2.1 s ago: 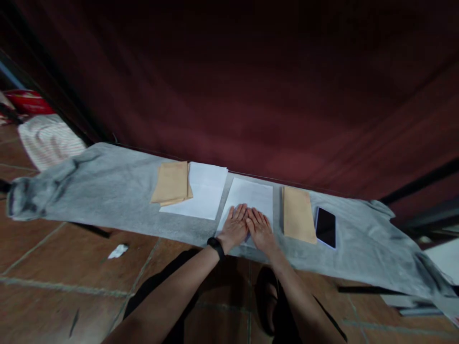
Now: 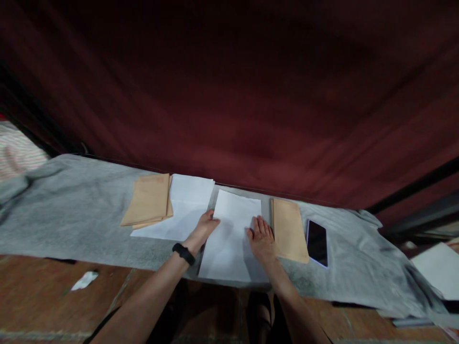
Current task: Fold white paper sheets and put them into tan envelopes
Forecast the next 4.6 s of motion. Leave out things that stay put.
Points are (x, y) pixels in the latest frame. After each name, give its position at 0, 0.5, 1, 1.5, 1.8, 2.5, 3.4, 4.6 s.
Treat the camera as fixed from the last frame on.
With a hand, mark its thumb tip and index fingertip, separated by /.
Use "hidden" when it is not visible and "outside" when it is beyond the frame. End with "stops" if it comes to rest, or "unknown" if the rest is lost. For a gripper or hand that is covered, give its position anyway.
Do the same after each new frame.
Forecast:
white paper sheet: (233, 235) (233, 233) (229, 232) (228, 233) (230, 229) (232, 230) (232, 229) (232, 222)
left hand: (220, 222)/(220, 217) (221, 218)/(220, 210) (216, 218)/(215, 210) (212, 218)/(209, 207) (214, 216)/(213, 205) (206, 267)/(216, 255) (210, 229)/(209, 230) (211, 217)/(207, 216)
right hand: (250, 230)/(254, 219) (241, 245)/(243, 230) (242, 254)/(244, 234) (250, 267)/(237, 251) (258, 260)/(244, 254) (254, 248)/(252, 251) (255, 233)/(262, 222) (251, 217)/(259, 209)

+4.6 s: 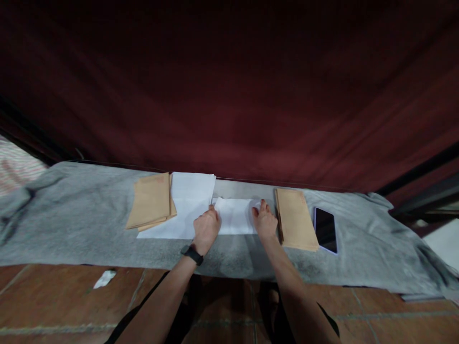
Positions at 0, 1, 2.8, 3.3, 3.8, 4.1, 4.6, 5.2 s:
white paper sheet: (237, 216) (237, 216) (236, 218) (237, 225) (256, 207) (247, 218) (239, 221) (240, 222)
left hand: (215, 213)/(211, 212) (216, 212)/(212, 209) (221, 214)/(215, 200) (218, 209)/(217, 199) (215, 206)/(223, 198) (227, 220)/(230, 218) (222, 237)/(225, 230) (216, 244)/(220, 225)
right hand: (256, 209)/(263, 201) (237, 217)/(237, 207) (255, 213)/(260, 202) (254, 222)/(252, 217) (277, 203)/(272, 205) (279, 201)/(273, 202) (250, 223)/(249, 211) (270, 244)/(252, 232)

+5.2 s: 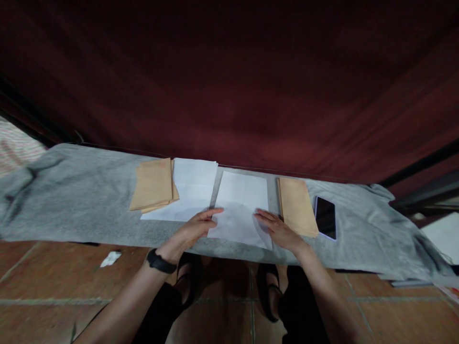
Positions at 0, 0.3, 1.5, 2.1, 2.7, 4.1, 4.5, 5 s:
left hand: (218, 226)/(222, 210) (211, 231)/(222, 217) (222, 220)/(220, 223) (221, 201)/(217, 208) (221, 197)/(218, 199) (221, 197)/(221, 194) (242, 211)/(246, 200) (243, 213)/(242, 200)
right hand: (270, 229)/(253, 217) (268, 240)/(256, 222) (265, 221)/(268, 230) (262, 208)/(267, 200) (263, 201)/(268, 189) (245, 204)/(247, 193) stops

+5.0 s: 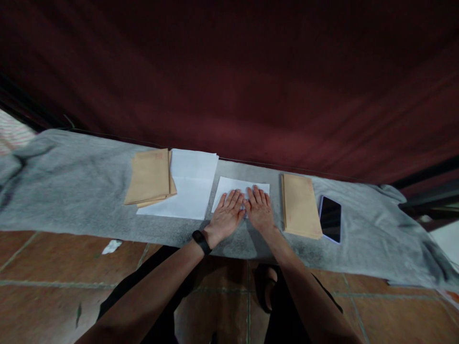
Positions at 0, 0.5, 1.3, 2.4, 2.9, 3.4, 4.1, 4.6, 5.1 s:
left hand: (243, 211)/(243, 197) (244, 212)/(244, 198) (239, 209)/(241, 195) (242, 194)/(241, 183) (241, 192)/(237, 179) (241, 193)/(239, 180) (237, 194)/(237, 182) (235, 193)/(230, 180) (247, 203)/(248, 190)
right hand: (246, 202)/(248, 189) (257, 200)/(263, 189) (243, 202)/(244, 190) (245, 202)/(245, 190) (250, 199)/(254, 187) (250, 193)/(255, 182) (242, 193)/(245, 183) (248, 194)/(253, 184) (251, 196)/(254, 185)

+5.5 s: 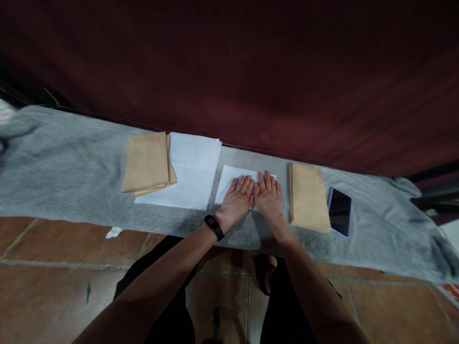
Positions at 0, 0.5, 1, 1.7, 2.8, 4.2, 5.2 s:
left hand: (252, 196)/(254, 183) (252, 199)/(253, 185) (251, 207)/(251, 192) (251, 200)/(252, 186) (244, 192)/(240, 178) (244, 199)/(247, 184) (246, 205)/(246, 190)
right hand: (257, 187)/(260, 175) (257, 187)/(260, 174) (256, 188)/(259, 176) (256, 186)/(260, 174) (271, 186)/(274, 184) (248, 190)/(247, 180) (253, 195)/(256, 182)

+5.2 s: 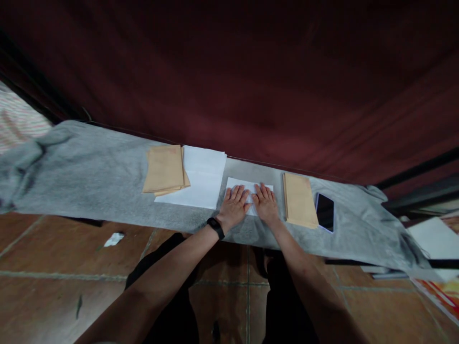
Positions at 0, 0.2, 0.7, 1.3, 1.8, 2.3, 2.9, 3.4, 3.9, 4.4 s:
left hand: (249, 205)/(249, 192) (247, 204)/(246, 192) (244, 202)/(242, 191) (252, 197)/(250, 187) (246, 198)/(249, 187) (241, 195)/(237, 182) (254, 202)/(254, 189) (247, 200)/(250, 188) (243, 193)/(238, 182) (242, 193)/(236, 180)
right hand: (255, 197)/(257, 186) (257, 199)/(259, 188) (256, 200)/(258, 190) (255, 197)/(254, 189) (250, 192)/(250, 185) (259, 194)/(266, 186) (263, 195)/(270, 187) (251, 196)/(253, 187) (259, 197)/(264, 187) (263, 197)/(271, 188)

